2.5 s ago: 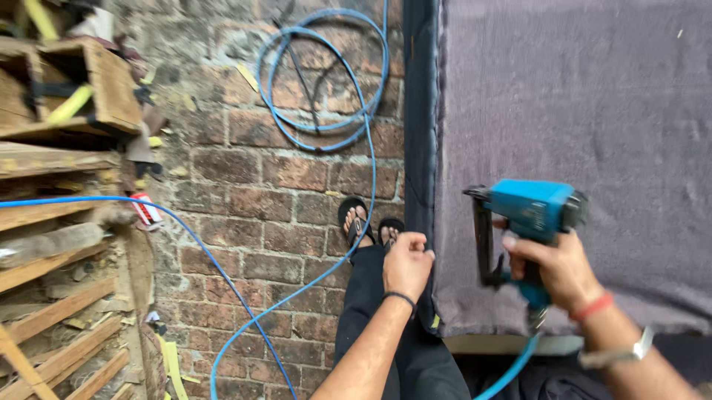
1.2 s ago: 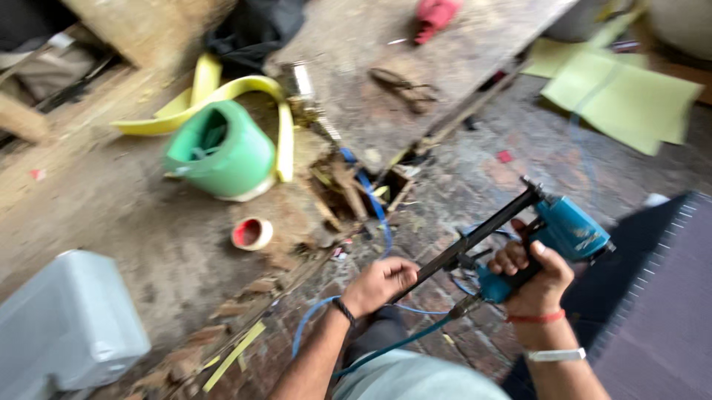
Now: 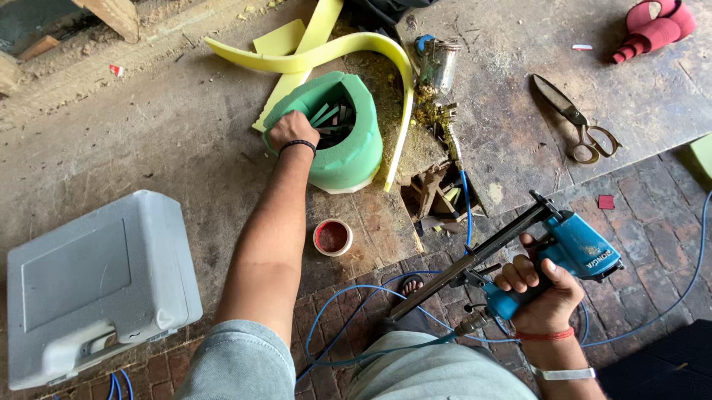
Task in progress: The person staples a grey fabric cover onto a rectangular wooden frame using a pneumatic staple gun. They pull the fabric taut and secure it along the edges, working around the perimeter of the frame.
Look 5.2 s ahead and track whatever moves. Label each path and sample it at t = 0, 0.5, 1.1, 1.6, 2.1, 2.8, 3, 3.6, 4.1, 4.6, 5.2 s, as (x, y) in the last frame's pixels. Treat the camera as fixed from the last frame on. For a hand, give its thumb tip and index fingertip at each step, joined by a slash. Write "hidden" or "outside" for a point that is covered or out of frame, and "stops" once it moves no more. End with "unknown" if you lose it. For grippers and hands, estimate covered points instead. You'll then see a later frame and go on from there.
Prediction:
blue pneumatic staple gun: (551, 253) (564, 286) outside outside outside outside outside outside outside outside outside
light blue air hose: (400, 349) (376, 358) (403, 392) outside outside outside outside outside outside outside outside
left hand: (307, 131)/(300, 127) (445, 185)/(434, 163) outside outside outside outside outside outside outside outside outside
right hand: (551, 263)/(525, 240) (562, 296)/(534, 267) outside outside outside outside outside outside outside outside outside

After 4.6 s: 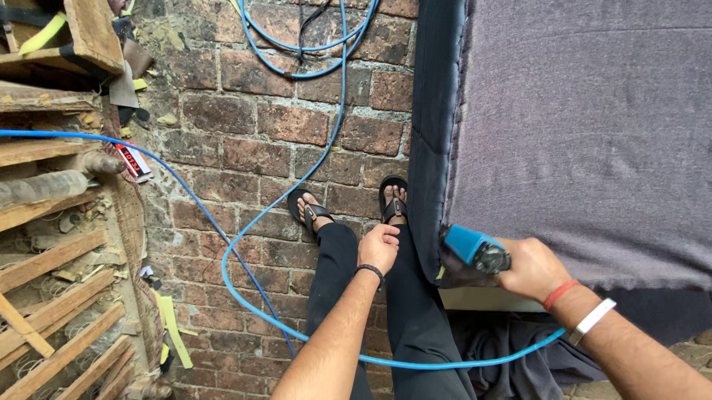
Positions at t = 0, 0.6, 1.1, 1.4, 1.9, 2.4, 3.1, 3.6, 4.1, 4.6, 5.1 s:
blue pneumatic staple gun: (475, 249) (478, 266) (479, 254) (615, 203) outside hidden hidden outside outside outside hidden
light blue air hose: (473, 364) (474, 371) (467, 372) (437, 321) (343, 235) (329, 223) (15, 126) outside outside outside hidden
left hand: (394, 242)/(398, 227) (385, 235)/(392, 227) (388, 234)/(392, 225) (373, 214)/(372, 204) (324, 245)/(317, 208) (83, 151)/(97, 110) unknown
right hand: (489, 268)/(485, 254) (486, 284)/(488, 272) (483, 276)/(492, 269) (583, 219)/(584, 210) outside unknown

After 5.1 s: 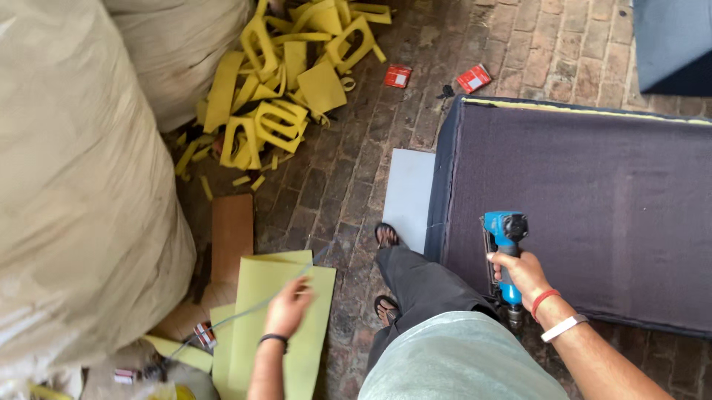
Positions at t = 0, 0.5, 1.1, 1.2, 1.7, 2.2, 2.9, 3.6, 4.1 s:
blue pneumatic staple gun: (504, 244) (494, 219) (483, 213) (476, 219) (434, 186) (436, 185) (446, 199) stops
light blue air hose: (267, 302) (342, 218) (394, 184) (396, 183) (363, 354) stops
grey fabric cover: (601, 211) (601, 211) (601, 211) (601, 211) (601, 211) (601, 211) (512, 201) (518, 197) (518, 200)
left hand: (308, 296)/(304, 283) (321, 244)/(319, 237) (385, 131)/(390, 130) (389, 123)/(395, 124) (391, 74)/(394, 84) (407, 106)/(407, 112) (452, 134)/(452, 133) (443, 137)/(443, 134) (451, 146)/(448, 146)
right hand: (493, 256)/(494, 260) (477, 233)/(480, 231) (464, 222)/(474, 220) (456, 225)/(465, 227) (407, 188)/(428, 200) (411, 182)/(429, 194) (426, 200)/(445, 202) stops

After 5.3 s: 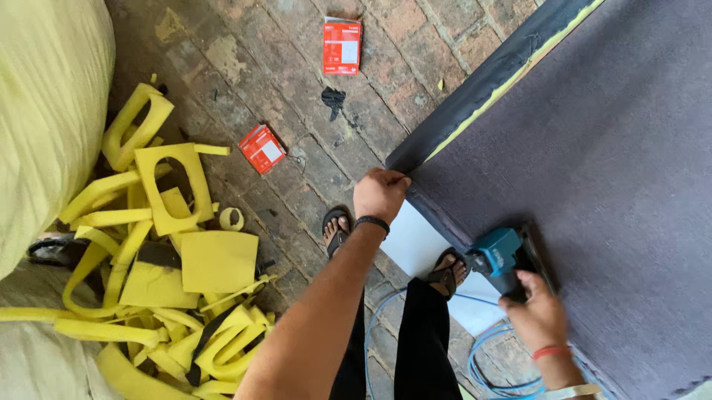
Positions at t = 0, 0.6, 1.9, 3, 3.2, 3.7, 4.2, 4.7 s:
blue pneumatic staple gun: (506, 261) (461, 205) (451, 217) (440, 208) (434, 218) (600, 95) outside outside
light blue air hose: (495, 372) (506, 362) (496, 372) (428, 299) hidden hidden hidden hidden
grey fabric cover: (606, 178) (574, 176) (617, 197) stops
left hand: (407, 180)/(403, 177) (409, 183)/(397, 173) (327, 228)/(331, 221) (335, 184)/(343, 179) (354, 145)/(362, 144) outside outside outside
right hand: (500, 294)/(521, 271) (451, 233)/(457, 236) (439, 243)/(442, 232) (429, 229)/(431, 239) (430, 238)/(427, 239) (574, 110)/(571, 118) outside outside

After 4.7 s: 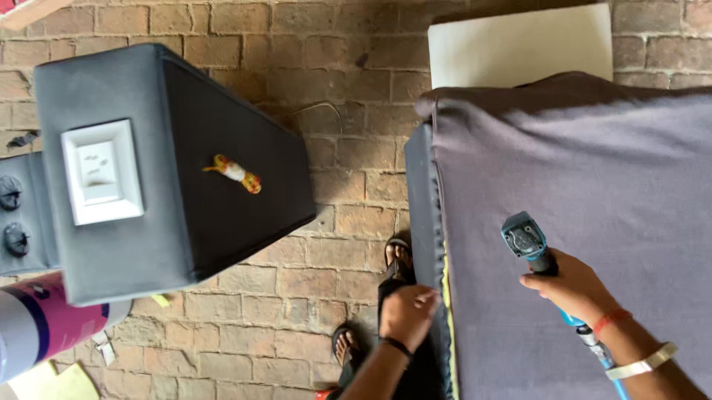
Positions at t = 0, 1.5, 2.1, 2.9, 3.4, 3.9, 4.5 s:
blue pneumatic staple gun: (532, 250) (527, 228) (487, 184) (494, 215) (494, 237) (497, 246) (504, 264)
light blue air hose: hidden (603, 358) (594, 307) (608, 335) (619, 364) (613, 378) outside
grey fabric cover: (590, 222) (580, 218) (571, 201) (579, 209) (576, 220) (572, 231) (572, 256)
left hand: (433, 293)/(430, 290) (463, 226)/(457, 236) (454, 224)/(450, 232) (479, 251)/(467, 257) (465, 266)/(458, 273) (466, 264)/(459, 270) (478, 300)/(469, 306)
right hand: (522, 279)/(530, 272) (525, 253)/(532, 245) (497, 206)/(502, 202) (501, 239)/(508, 235) (507, 260)/(517, 259) (503, 271)/(513, 269) (506, 288)/(512, 281)

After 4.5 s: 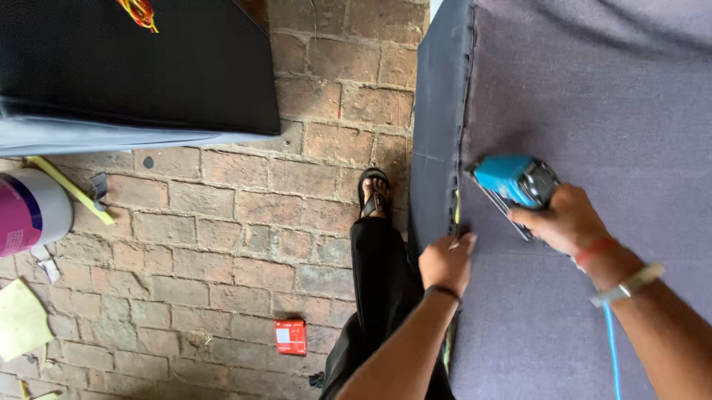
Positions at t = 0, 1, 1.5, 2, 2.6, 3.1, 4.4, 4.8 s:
blue pneumatic staple gun: (514, 186) (489, 243) (501, 241) (496, 268) (498, 296) (485, 322) (485, 349) (484, 371)
light blue air hose: (613, 356) outside outside outside outside outside outside outside
grey fabric cover: (606, 178) (604, 195) (584, 248) (582, 258) (580, 287) (573, 292) (558, 348) (564, 373)
left hand: (473, 230)/(459, 238) (476, 277)/(459, 269) (461, 286)/(453, 290) (459, 280)/(451, 283) (467, 364)/(458, 357) (451, 353)/(443, 357) (451, 393)/(442, 395) (452, 394)/(447, 396)
right hand: (512, 215)/(520, 209) (496, 271)/(505, 269) (502, 274)/(516, 269) (500, 297)/(515, 295) (497, 326)/(508, 324) (492, 348)/(502, 346) (487, 380)/(497, 373) outside/(496, 398)

